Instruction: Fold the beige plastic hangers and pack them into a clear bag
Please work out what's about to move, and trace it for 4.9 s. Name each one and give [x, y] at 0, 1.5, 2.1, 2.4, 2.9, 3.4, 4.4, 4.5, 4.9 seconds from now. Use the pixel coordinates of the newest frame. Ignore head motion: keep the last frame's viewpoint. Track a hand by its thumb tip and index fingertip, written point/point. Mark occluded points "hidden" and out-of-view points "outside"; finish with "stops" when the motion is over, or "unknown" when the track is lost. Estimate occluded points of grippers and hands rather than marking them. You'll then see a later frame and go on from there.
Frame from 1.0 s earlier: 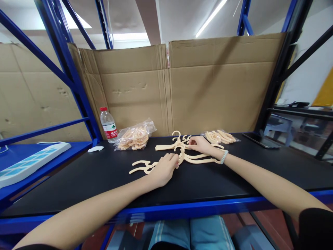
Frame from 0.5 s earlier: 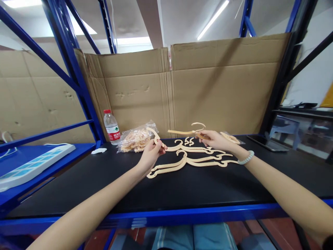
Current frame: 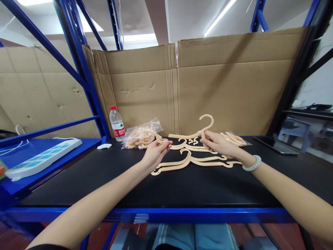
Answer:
beige plastic hanger: [199, 133] [197, 140] [197, 140] [197, 140] [196, 141] [198, 137] [199, 135] [201, 134] [197, 141]
small beige hanger end piece: [155, 135] [164, 136] [163, 136] [163, 135] [160, 136] [159, 135] [152, 140] [152, 141] [145, 159]
left hand: [169, 141]/[167, 141] [172, 146]/[170, 147] [172, 147]/[168, 148] [171, 148]/[168, 148] [171, 149]/[168, 148] [171, 145]/[168, 145] [171, 142]/[167, 142] [172, 142]/[168, 142] [183, 159]/[180, 151]
right hand: [200, 139]/[204, 143] [200, 141]/[202, 147] [200, 141]/[205, 149] [200, 140]/[206, 148] [198, 142]/[201, 149] [201, 138]/[204, 146] [200, 136]/[201, 141] [202, 134]/[202, 136] [199, 139]/[201, 139]

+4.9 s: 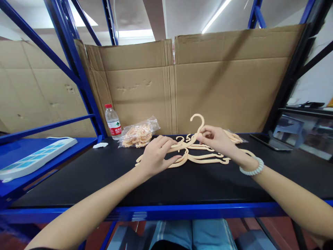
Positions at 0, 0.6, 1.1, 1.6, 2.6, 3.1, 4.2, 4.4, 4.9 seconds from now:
beige plastic hanger: [194, 139] [187, 156] stops
beige plastic hanger: [182, 144] [182, 144] [182, 144] [182, 144] [183, 143] [186, 129] [193, 128] stops
small beige hanger end piece: hidden [193, 138] [193, 138] [194, 137] [161, 136] [154, 137] [154, 129] stops
left hand: [180, 157]/[177, 150] [170, 174]/[171, 170] [173, 167]/[173, 161] [174, 156]/[174, 155] [173, 145]/[171, 143] [166, 139]/[162, 142] [166, 136]/[163, 138] [165, 137]/[162, 139] [164, 138]/[161, 140]
right hand: [196, 137]/[198, 137] [198, 171]/[200, 164] [199, 143]/[198, 145] [197, 138]/[196, 139] [195, 148]/[196, 148] [198, 138]/[199, 137] [204, 136]/[202, 134] stops

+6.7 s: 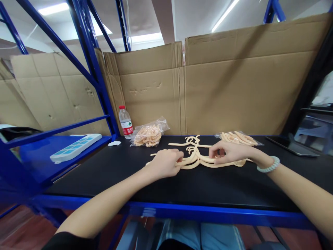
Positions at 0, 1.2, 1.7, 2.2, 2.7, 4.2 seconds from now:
beige plastic hanger: [190, 143] [190, 143] [190, 143] [190, 143] [191, 138] [206, 133]
small beige hanger end piece: [197, 139] [197, 138] [195, 128] [160, 140] [157, 141] [166, 134]
left hand: [179, 164]/[179, 164] [183, 165]/[184, 160] [190, 153]/[188, 149] [179, 141]/[175, 142] [175, 141]/[172, 140] [180, 144]/[173, 143]
right hand: [215, 164]/[214, 163] [197, 142]/[197, 144] [197, 127]/[197, 129] [189, 135]/[187, 135] [197, 141]/[197, 142] [211, 137]/[209, 138]

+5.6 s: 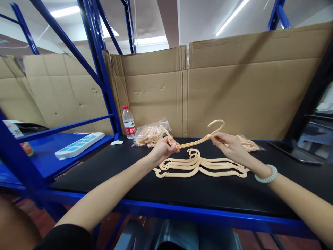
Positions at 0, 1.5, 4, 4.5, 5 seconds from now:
beige plastic hanger: [209, 136] [201, 145] [197, 152] stops
small beige hanger end piece: [168, 134] [156, 155] hidden hidden hidden
left hand: [179, 147]/[173, 145] [187, 156]/[186, 150] [195, 179]/[207, 170] [196, 180]/[206, 172] [194, 177]/[202, 171]
right hand: [213, 140]/[210, 142] [207, 150]/[206, 149] unknown

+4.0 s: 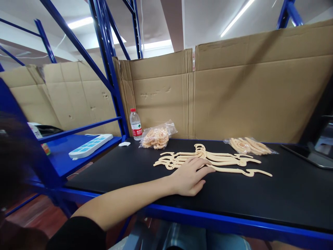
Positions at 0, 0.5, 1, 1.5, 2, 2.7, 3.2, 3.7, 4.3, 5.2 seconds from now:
beige plastic hanger: [203, 154] [203, 154] [203, 154] [203, 154] [203, 154] [203, 154] [203, 154] [203, 154] [203, 154] [200, 145]
left hand: [203, 182]/[216, 173] [204, 183]/[215, 174] [203, 179]/[211, 173] [198, 172]/[204, 168] [197, 172]/[201, 169] [196, 171]/[199, 166] [197, 168]/[198, 165] [197, 170]/[198, 165] [196, 169]/[197, 166] [188, 150]/[190, 148]

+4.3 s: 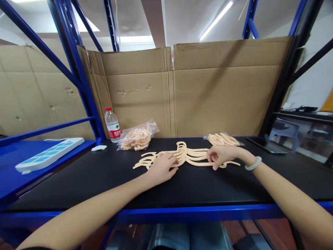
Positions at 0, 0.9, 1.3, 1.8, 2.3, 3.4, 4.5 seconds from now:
beige plastic hanger: [185, 151] [181, 144] [181, 142] [181, 141] [180, 141] [181, 136] [181, 143]
small beige hanger end piece: hidden [150, 144] [147, 137] [145, 136] [146, 140] hidden [155, 140]
left hand: [176, 167]/[178, 165] [168, 150]/[171, 148] [160, 142]/[159, 137] [158, 138]/[144, 127] [158, 141]/[146, 131] [169, 145]/[170, 143] [164, 142]/[160, 138]
right hand: [215, 171]/[213, 165] [207, 145]/[206, 146] [205, 146]/[206, 147] [205, 146]/[206, 148] [205, 147]/[206, 148] [205, 142]/[205, 142] [204, 144]/[199, 139]

